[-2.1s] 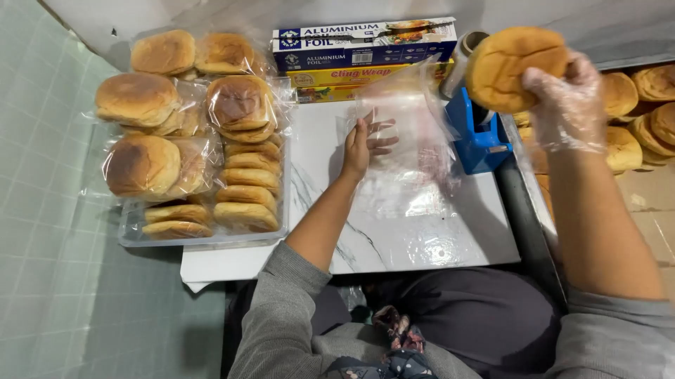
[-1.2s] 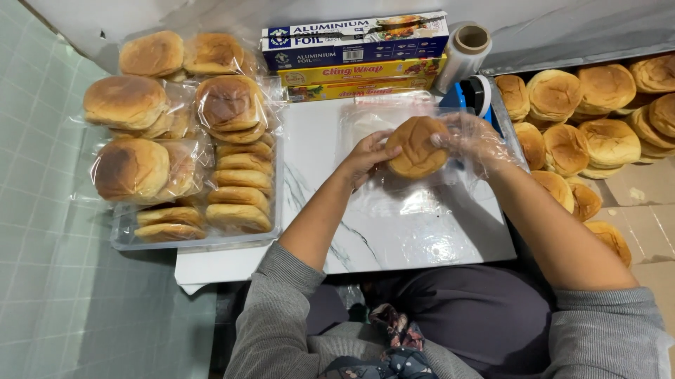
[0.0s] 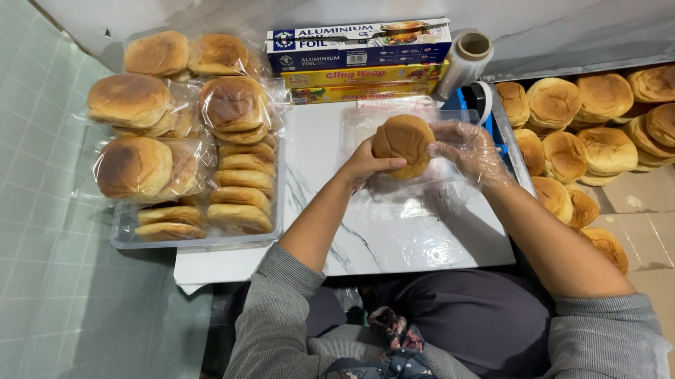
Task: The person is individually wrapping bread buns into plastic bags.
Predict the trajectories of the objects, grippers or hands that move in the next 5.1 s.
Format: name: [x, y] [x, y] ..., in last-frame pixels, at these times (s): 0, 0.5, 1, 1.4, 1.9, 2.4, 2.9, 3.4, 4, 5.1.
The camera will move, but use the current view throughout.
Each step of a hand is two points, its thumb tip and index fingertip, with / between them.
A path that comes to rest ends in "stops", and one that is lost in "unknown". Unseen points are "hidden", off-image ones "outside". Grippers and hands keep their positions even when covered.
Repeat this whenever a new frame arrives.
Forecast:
golden bread bun: [403, 146] [384, 126] [395, 132] [406, 151] [405, 152] [399, 130] [400, 142] [404, 149] [399, 153] [401, 145]
clear plastic bag: [420, 146] [401, 115] [410, 118] [409, 144] [406, 148] [399, 128] [403, 136] [406, 142] [401, 153] [401, 149]
left hand: [408, 164]/[402, 137] [387, 135]/[377, 122] [401, 146]/[390, 128] [385, 131]/[389, 112] [386, 121]/[392, 121] [373, 115]/[377, 116] [373, 117]/[378, 131] [377, 131]/[375, 142] [385, 142]/[380, 150] [402, 141]/[402, 135]
right hand: [423, 147]/[428, 124] [443, 136]/[449, 132] [435, 126]/[422, 121] [441, 128]/[434, 126] [439, 129]/[436, 128] [432, 131]/[434, 126] [446, 124]/[446, 124] [456, 134]/[459, 111] [405, 171]/[400, 147] [404, 171]/[405, 154]

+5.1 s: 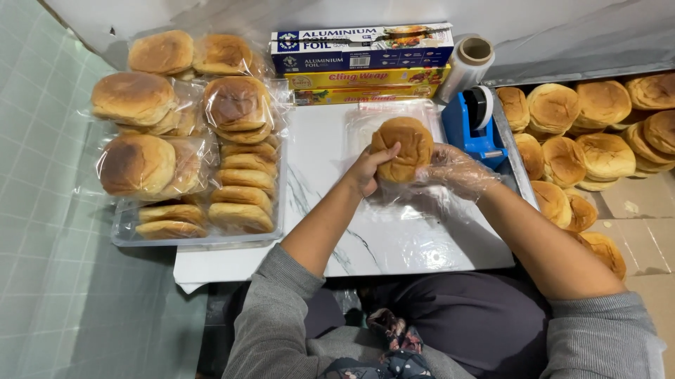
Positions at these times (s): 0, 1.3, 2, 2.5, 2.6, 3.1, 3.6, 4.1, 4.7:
golden bread bun: [402, 148] [407, 166] [408, 180] [404, 170] [404, 168] [351, 134] [122, 15] [152, 43] [155, 49]
clear plastic bag: [402, 153] [407, 169] [408, 182] [402, 174] [402, 172] [352, 134] [125, 20] [154, 43] [159, 49]
left hand: [402, 144]/[402, 139] [409, 162]/[413, 131] [405, 188]/[412, 146] [403, 175]/[402, 138] [404, 174]/[403, 137] [337, 128]/[339, 127] outside [71, 49]/[100, 33] [145, 58]/outside
right hand: [405, 174]/[406, 157] [434, 142]/[438, 141] [430, 150]/[428, 152] [451, 130]/[457, 118] [454, 127]/[460, 118] [440, 138]/[442, 129] [443, 137]/[444, 133] [442, 138]/[444, 135] [438, 142]/[438, 137]

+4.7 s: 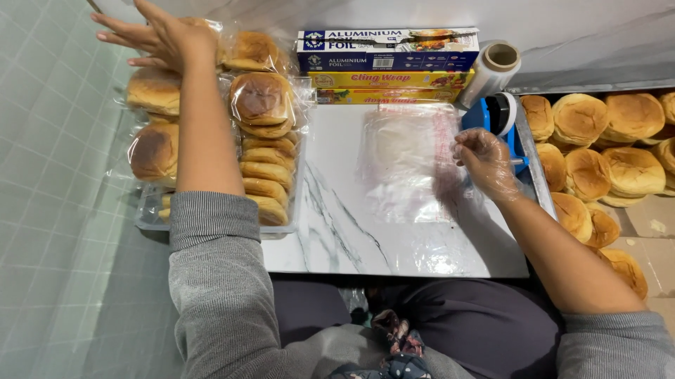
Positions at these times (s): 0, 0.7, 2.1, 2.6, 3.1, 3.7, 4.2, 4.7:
clear plastic bag: [409, 164] [409, 164] [418, 168] [417, 169] [412, 161] [415, 164] [416, 174] [437, 126]
left hand: [176, 52]/outside [417, 150]/[429, 142] [422, 159]/[417, 156] [425, 168]/[412, 162] [390, 121]/[394, 118] [420, 137]/[429, 139] [425, 145]/[439, 133] [440, 162]/[456, 147]
right hand: [457, 147]/[458, 142] [437, 187]/[431, 165] [459, 143]/[458, 135] [441, 162]/[434, 159] [432, 184]/[435, 176] [432, 164]/[432, 153] [425, 165]/[425, 162] [446, 153]/[442, 124]

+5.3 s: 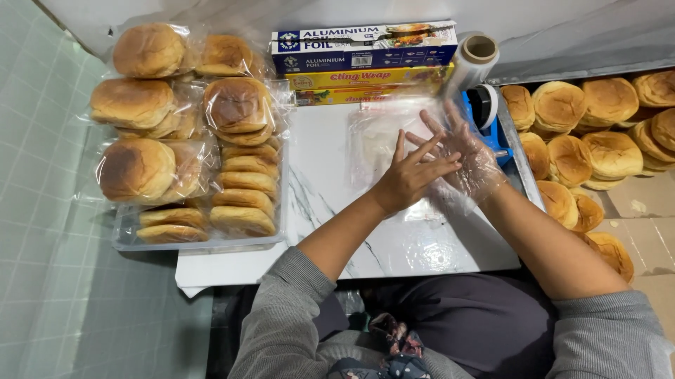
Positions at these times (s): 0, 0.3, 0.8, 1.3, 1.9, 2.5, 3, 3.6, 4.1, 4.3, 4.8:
clear plastic bag: [443, 137] [446, 135] [444, 146] [427, 168] [436, 156] [437, 165] [425, 160] [404, 139] stops
left hand: [439, 172]/[461, 164] [448, 183]/[473, 180] [407, 137]/[394, 106] [398, 128]/[418, 129] [402, 134]/[411, 117] [415, 146]/[416, 119] [397, 137]/[412, 126] [371, 122]/[381, 109] [361, 123]/[370, 108] stops
right hand: [468, 134]/[447, 101] [461, 125]/[453, 94] [461, 132]/[442, 99] [435, 148]/[398, 146] [443, 146]/[419, 119] [423, 162]/[405, 133] [436, 163]/[422, 118] [601, 116]/[593, 97] unknown

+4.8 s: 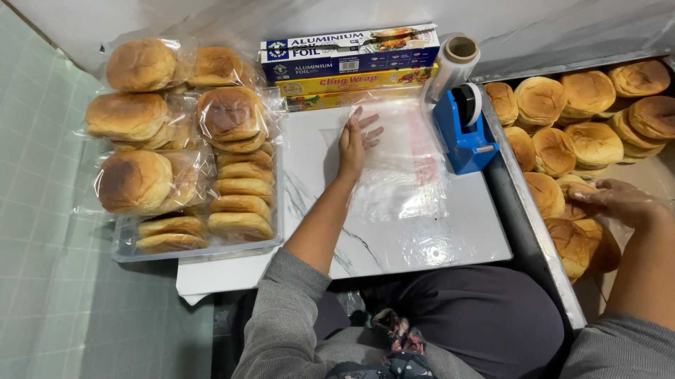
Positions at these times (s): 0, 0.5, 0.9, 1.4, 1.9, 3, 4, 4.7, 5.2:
golden bread bun: [576, 197] [527, 151] [471, 99] [435, 144] [414, 149] [385, 122] [413, 140] [400, 140] [399, 144]
clear plastic bag: [390, 137] [388, 136] [394, 133] [413, 149] [421, 148] [402, 108] [412, 132] [404, 130] [400, 144]
left hand: [352, 120]/[361, 108] [345, 119]/[362, 110] [350, 114]/[370, 111] [389, 127]/[394, 122] [413, 157]/[406, 130] [393, 131]/[385, 119] [390, 123]/[386, 124] [379, 124]/[370, 134] [381, 148]/[374, 154]

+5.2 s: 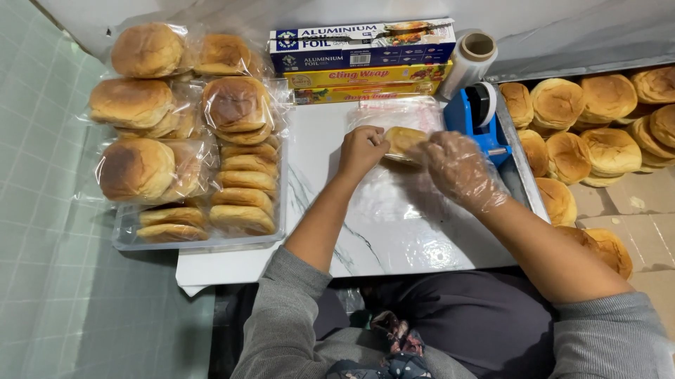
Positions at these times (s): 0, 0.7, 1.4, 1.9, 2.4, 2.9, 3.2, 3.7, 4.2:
golden bread bun: [405, 144] [413, 137] [347, 118] [262, 30] [239, 34] [226, 37] [237, 41] stops
clear plastic bag: [406, 144] [411, 137] [347, 118] [260, 30] [237, 31] [223, 35] [234, 40] stops
left hand: [386, 147]/[379, 153] [419, 147]/[395, 115] [341, 111]/[339, 108] [254, 29]/[255, 35] [218, 29]/[211, 41] [255, 7]/[197, 30] outside/[216, 16] [409, 75]/[407, 45] [416, 179]/[414, 144]
right hand: [427, 155]/[425, 144] [423, 146]/[428, 121] [412, 168]/[409, 160] [408, 169]/[411, 169] [408, 170]/[413, 171] [411, 171]/[412, 168] [409, 170]/[410, 168] [416, 179]/[412, 159] [418, 159]/[418, 155]

